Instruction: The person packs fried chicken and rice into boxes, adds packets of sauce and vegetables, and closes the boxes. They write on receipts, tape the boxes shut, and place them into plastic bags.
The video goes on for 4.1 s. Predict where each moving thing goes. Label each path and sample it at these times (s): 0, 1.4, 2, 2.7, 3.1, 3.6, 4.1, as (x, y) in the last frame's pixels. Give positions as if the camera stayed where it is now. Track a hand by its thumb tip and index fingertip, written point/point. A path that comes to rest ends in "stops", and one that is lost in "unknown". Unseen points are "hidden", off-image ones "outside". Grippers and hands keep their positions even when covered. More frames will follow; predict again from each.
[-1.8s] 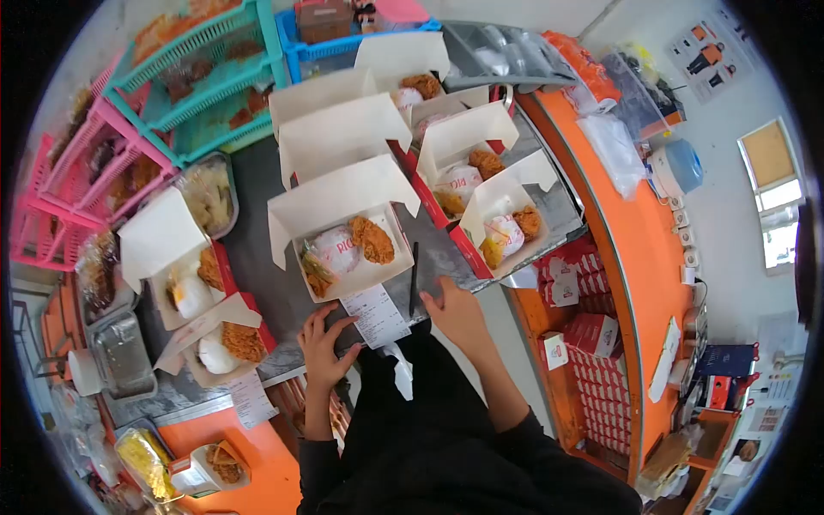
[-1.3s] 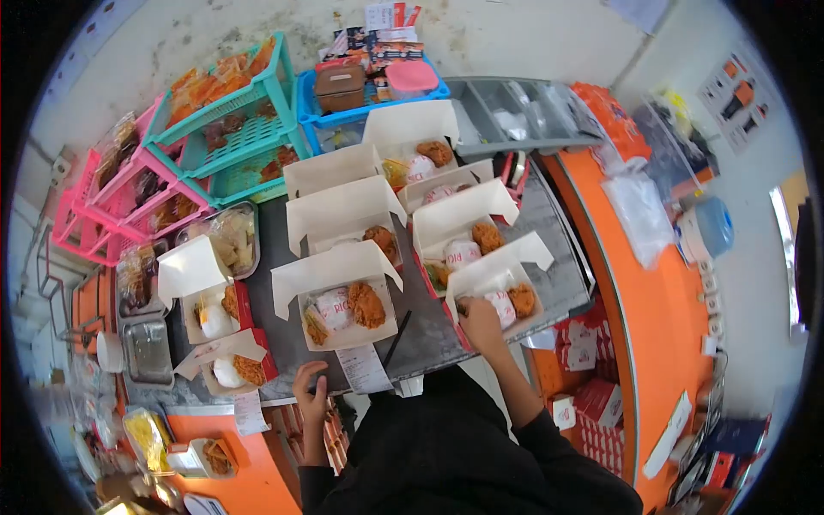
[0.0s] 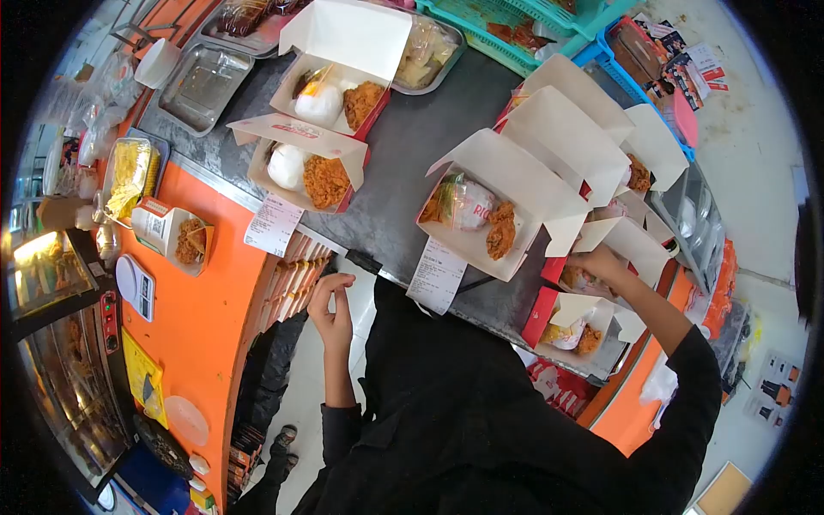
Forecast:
clear packets of green vegetables: hidden (654, 322) (649, 326) (677, 313) (689, 261) hidden hidden
clear packets of green vegetables: hidden hidden hidden (538, 174) (540, 167) (518, 173) (501, 177)
left hand: (340, 285)/(349, 281) (439, 144)/(468, 138) (442, 147)/(467, 143) (463, 156)/(470, 177) (511, 163)/(525, 161) (524, 162)/(527, 158) (510, 156)/(506, 158)
right hand: (565, 261)/(570, 251) (670, 289)/(667, 299) (657, 295)/(663, 308) (681, 293)/(687, 284) (687, 240)/(683, 231) (656, 244)/(651, 237) (609, 216)/(603, 212)

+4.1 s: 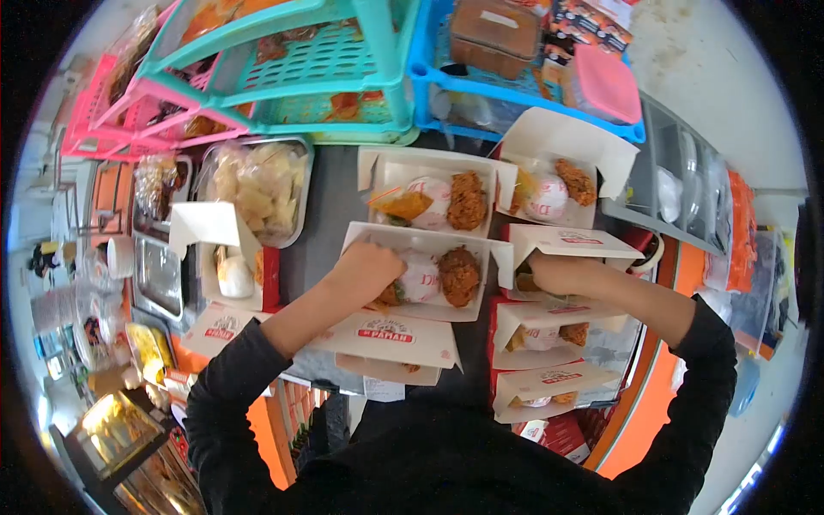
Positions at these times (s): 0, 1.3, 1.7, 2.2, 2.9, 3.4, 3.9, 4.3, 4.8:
black pen: (411, 396) (411, 396) (411, 396) (411, 396) (411, 396) (411, 396) (411, 396) (411, 396) (356, 468)
clear packets of green vegetables: hidden hidden (628, 237) (679, 283) (285, 320) (162, 273) stops
clear packets of green vegetables: (394, 291) (359, 250) (355, 283) (387, 249) (226, 328) (146, 262) stops
left hand: (386, 274)/(386, 275) (370, 193)/(382, 176) (377, 234)/(383, 216) (393, 221)/(391, 216) (163, 353)/(162, 337) (150, 333)/(150, 321) (255, 376)/(241, 359) (257, 382)/(240, 368) (258, 379)/(252, 362)
right hand: (538, 273)/(534, 264) (563, 174)/(567, 172) (641, 212)/(659, 218) (701, 282)/(713, 276) (204, 356)/(216, 342) (119, 323)/(124, 309) (542, 458)/(532, 454) (420, 391)/(436, 397) (364, 438)/(366, 428)

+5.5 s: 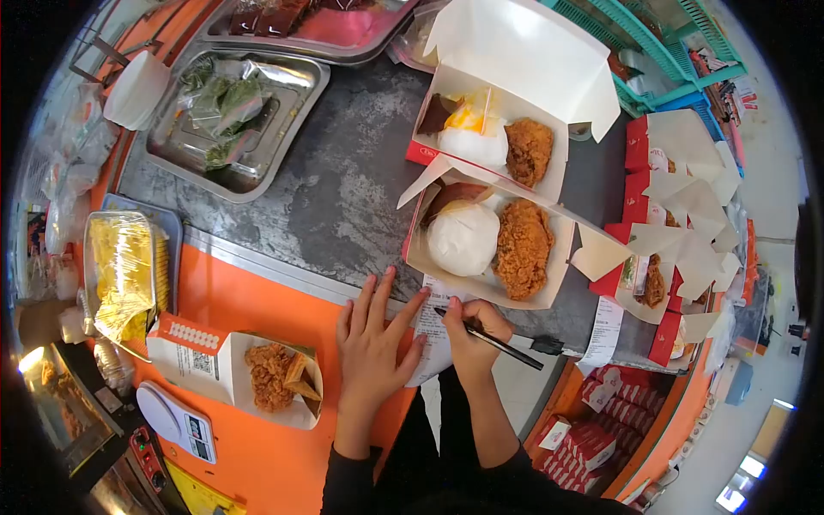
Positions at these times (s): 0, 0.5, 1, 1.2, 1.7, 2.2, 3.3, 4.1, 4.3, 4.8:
black pen: (496, 342) (492, 334) (499, 339) (489, 342) (502, 345) (483, 347) (565, 311) stops
red and white chicken meal box: (676, 337) (676, 337) (676, 337) (676, 337) (676, 337) (676, 337) (676, 337) (676, 337) (679, 343) (695, 349)
right hand: (448, 302)/(457, 320) (449, 302)/(458, 319) (450, 306)/(460, 321) (444, 308)/(455, 323) (445, 317)/(461, 332) (436, 323)/(452, 335) (566, 357)/(590, 327) (721, 336)/(733, 329) (708, 338)/(714, 324) (705, 349)/(710, 336)

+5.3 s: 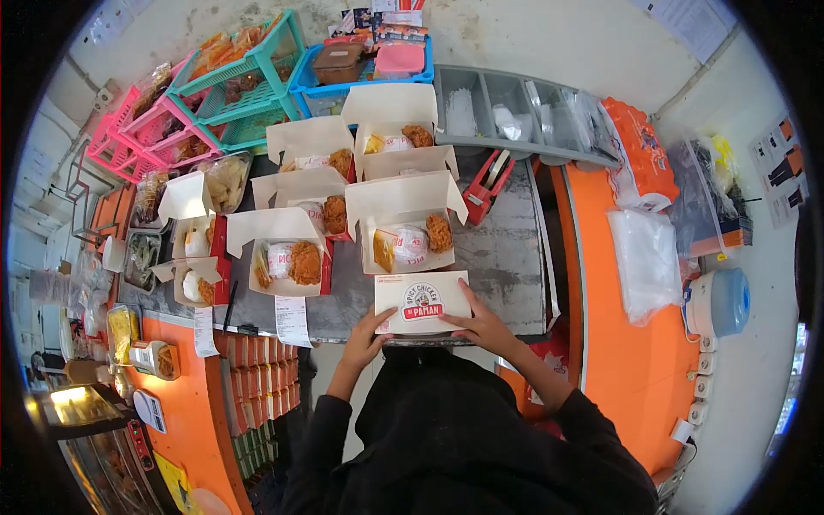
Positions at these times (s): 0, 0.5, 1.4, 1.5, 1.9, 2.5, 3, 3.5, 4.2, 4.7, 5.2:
red and white chicken meal box: (421, 305) (417, 296) (405, 285) (401, 286) (382, 282) (382, 282) hidden hidden hidden hidden hidden
red and white chicken meal box: (407, 242) (407, 242) (407, 242) (407, 242) (407, 242) (414, 271) (420, 295) (424, 299) (422, 299) (425, 291) (418, 297)
left hand: (392, 337)/(390, 307) (422, 336)/(424, 328) (424, 329)/(420, 323) (420, 334)/(423, 326) (403, 315)/(395, 287) (363, 302)/(360, 308) (368, 282)/(365, 257) (363, 286)/(367, 260) (359, 287)/(367, 259) (369, 300)/(349, 269) (381, 334)/(373, 297)
right hand: (454, 339)/(444, 310) (479, 218)/(490, 203) (468, 305)/(484, 287) (442, 330)/(475, 309) (472, 306)/(488, 286) (469, 291)/(470, 292) (465, 312)/(503, 269) (426, 334)/(465, 306) (492, 293)/(496, 259) (480, 278)/(475, 265) (451, 334)/(445, 299)

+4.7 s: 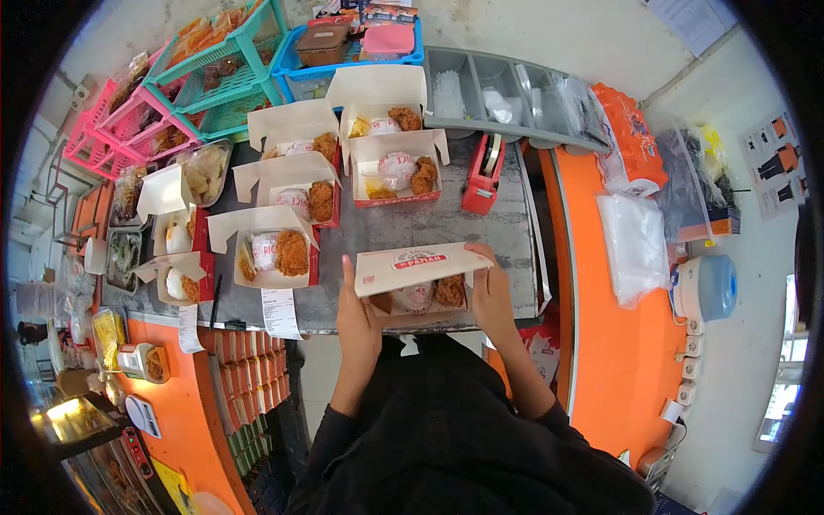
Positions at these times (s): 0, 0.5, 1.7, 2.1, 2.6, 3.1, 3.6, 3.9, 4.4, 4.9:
red and white chicken meal box: (395, 173) (395, 173) (395, 173) (395, 173) (395, 173) (395, 169) (418, 253) (418, 268) (421, 274) (414, 279)
left hand: (363, 291)/(341, 260) (376, 325)/(365, 286) (422, 317)/(419, 312) (419, 320)/(418, 301) (417, 321)/(432, 300) (363, 194)/(355, 202) (357, 281)/(351, 276) (351, 266)/(343, 236) (358, 297)/(348, 256) (374, 324)/(368, 288)
right hand: (477, 265)/(471, 251) (447, 323)/(440, 287) (488, 189)/(483, 188) (485, 242)/(486, 237) (443, 320)/(465, 299) (433, 183)/(440, 185) (482, 268)/(485, 272) (497, 250)/(496, 225) (491, 266)/(485, 245) (459, 328)/(452, 293)

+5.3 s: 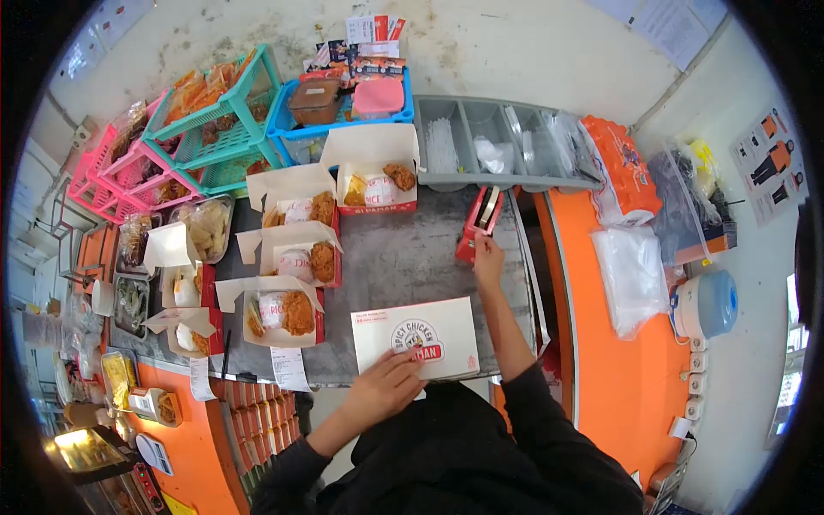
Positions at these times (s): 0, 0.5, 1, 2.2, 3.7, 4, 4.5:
red and white chicken meal box: (415, 340) (413, 338) (411, 340) (420, 343) (423, 157) stops
red and white chicken meal box: (377, 187) (377, 187) (377, 187) (382, 220) (437, 326) (410, 334) (416, 330)
left hand: (419, 385)/(417, 376) (423, 381)/(420, 372) (422, 378)/(424, 366) (400, 382)/(408, 367) (355, 263)/(365, 254) (330, 326)/(350, 307) (333, 346)/(340, 322)
right hand: (479, 236)/(476, 237) (474, 252)/(471, 256) (475, 359)/(507, 331) (415, 230)/(412, 223) (484, 350)/(482, 321) (470, 334)/(474, 303) (419, 192)/(408, 154)

